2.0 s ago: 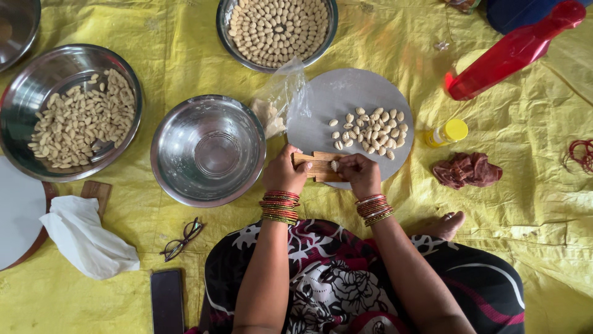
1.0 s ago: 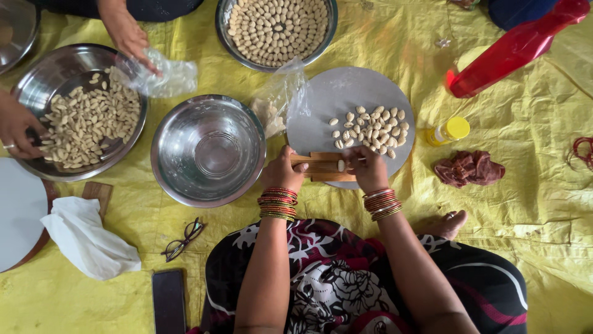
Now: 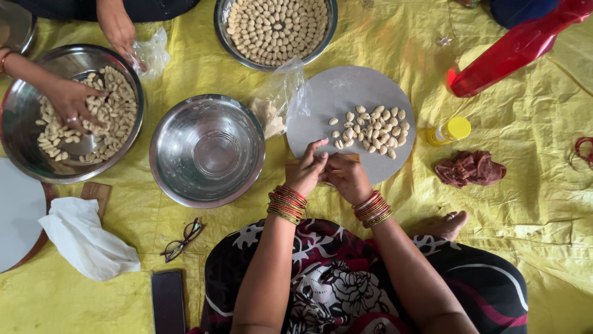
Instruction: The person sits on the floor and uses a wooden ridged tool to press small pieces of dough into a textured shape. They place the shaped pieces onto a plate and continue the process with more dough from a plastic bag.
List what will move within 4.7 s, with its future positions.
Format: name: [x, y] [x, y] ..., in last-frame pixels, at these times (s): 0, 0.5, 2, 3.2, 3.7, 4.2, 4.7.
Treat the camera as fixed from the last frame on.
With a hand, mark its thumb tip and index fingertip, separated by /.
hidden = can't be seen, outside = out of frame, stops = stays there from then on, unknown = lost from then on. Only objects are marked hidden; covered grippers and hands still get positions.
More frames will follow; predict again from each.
small dough piece: hidden [330, 156] [366, 140] [366, 144] [344, 161] [335, 167] [338, 167]
left hand: [326, 153]/[328, 141] [330, 154]/[336, 146] [306, 145]/[306, 141] [311, 166]/[285, 159] [321, 157]/[305, 165] stops
right hand: [320, 176]/[317, 163] [334, 169]/[328, 162] [374, 142]/[370, 136] [366, 144]/[361, 139] [345, 162]/[344, 157] [337, 169]/[339, 163] [340, 168]/[342, 163]

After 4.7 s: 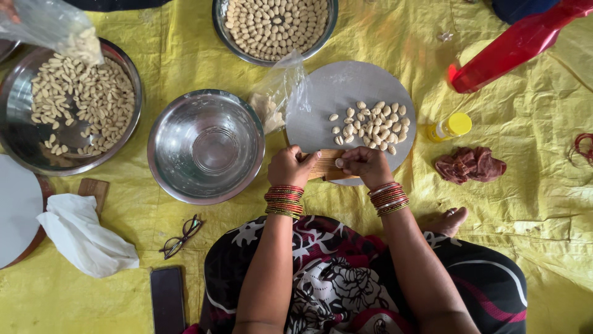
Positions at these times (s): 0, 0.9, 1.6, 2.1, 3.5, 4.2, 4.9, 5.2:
small dough piece: hidden hidden hidden hidden hidden [337, 155] [360, 139] [356, 138]
left hand: [321, 152]/[304, 162] [318, 153]/[303, 158] [309, 157]/[296, 158] [301, 159]/[292, 156] [323, 144]/[322, 122] [334, 148]/[330, 133] [332, 150]/[324, 124] [309, 134]/[313, 138]
right hand: [342, 163]/[344, 159] [351, 162]/[350, 158] [355, 161]/[352, 159] [336, 163]/[345, 157] [328, 167]/[328, 153] [347, 162]/[335, 154] [363, 142]/[366, 133] [364, 143]/[359, 133]

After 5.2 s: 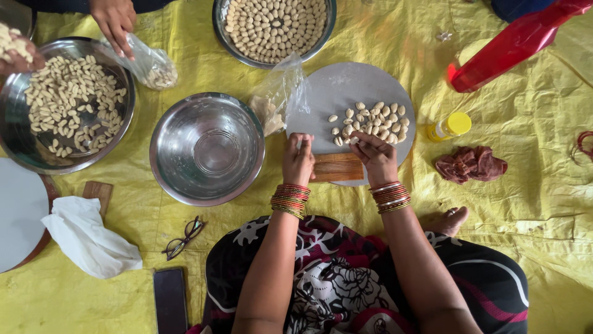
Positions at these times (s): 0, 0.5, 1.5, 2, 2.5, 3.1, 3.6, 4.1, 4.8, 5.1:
ridged wooden paddle: [331, 167] [328, 167] [330, 164] [324, 162] [320, 161] [320, 161] [321, 160] [322, 161] stops
small dough piece: [355, 139] [360, 144] [361, 141] [342, 158] [331, 161] [332, 162] [334, 163] [337, 162] [342, 162] [345, 163]
left hand: [308, 135]/[312, 140] [298, 162]/[282, 148] [312, 163]/[294, 152] [313, 155]/[301, 149] [313, 156]/[301, 151] [313, 156]/[302, 149] [310, 155]/[296, 146] [309, 156]/[295, 146] stops
right hand: [363, 143]/[357, 134] [359, 142]/[359, 138] [362, 141]/[355, 142] [342, 157]/[340, 153] [334, 163]/[332, 157] [337, 162]/[335, 159] [338, 163]/[338, 161] [342, 162]/[341, 159] [349, 163]/[347, 162] [351, 163]/[350, 162]

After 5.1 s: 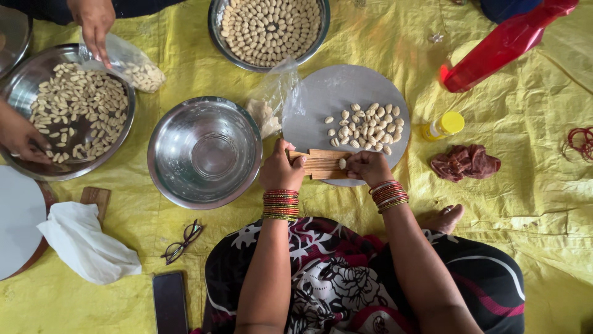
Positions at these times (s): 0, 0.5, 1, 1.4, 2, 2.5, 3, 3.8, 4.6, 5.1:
small dough piece: hidden hidden hidden hidden hidden [328, 159] [332, 154] [359, 139] [360, 141] [354, 144]
left hand: [303, 158]/[290, 149] [299, 159]/[284, 152] [293, 167]/[284, 155] [317, 152]/[314, 129] [322, 152]/[314, 129] [328, 152]/[330, 143] [327, 150]/[325, 137] [328, 152]/[336, 147] [318, 145]/[322, 154] [294, 159]/[290, 134]
right hand: [349, 164]/[348, 163] [355, 160]/[351, 159] [358, 151]/[357, 149] [321, 170]/[319, 150] [336, 167]/[327, 160] [328, 169]/[327, 157] [333, 155]/[330, 151] [360, 139]/[362, 133] [359, 139]/[357, 137] [357, 144]/[352, 142]

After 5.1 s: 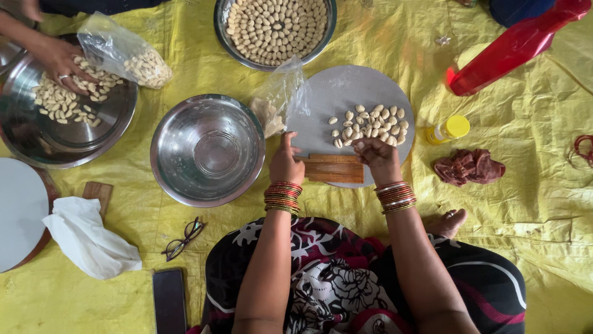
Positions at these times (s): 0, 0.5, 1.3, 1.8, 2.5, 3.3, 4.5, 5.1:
small dough piece: [359, 146] [345, 159] [332, 164] [335, 165] [340, 164] [348, 164] hidden hidden
left hand: [297, 160]/[294, 134] [311, 157]/[297, 158] [320, 151]/[306, 163] [318, 153]/[304, 164] [315, 153]/[301, 163] [314, 154]/[301, 164] [312, 139]/[320, 137] [328, 152]/[337, 151]
right hand: [361, 146]/[356, 143] [347, 160]/[343, 156] [334, 164]/[335, 160] [339, 166]/[340, 161] [346, 167]/[345, 161] [356, 166]/[356, 164] [340, 158]/[342, 140] [336, 163]/[334, 151]

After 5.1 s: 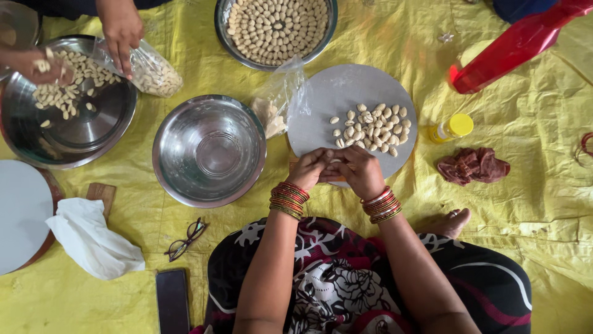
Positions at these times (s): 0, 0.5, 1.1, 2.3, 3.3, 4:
small dough piece: hidden hidden [359, 144] [356, 144] [334, 163] [336, 163]
left hand: [329, 153]/[337, 152] [333, 158]/[331, 149] [336, 161]/[335, 145] [302, 160]/[290, 148] [312, 152]/[299, 164] [308, 153]/[299, 163]
right hand: [337, 165]/[334, 153] [338, 164]/[333, 157] [362, 145]/[361, 140] [360, 143]/[355, 146] [336, 165]/[333, 160] [338, 164]/[339, 159]

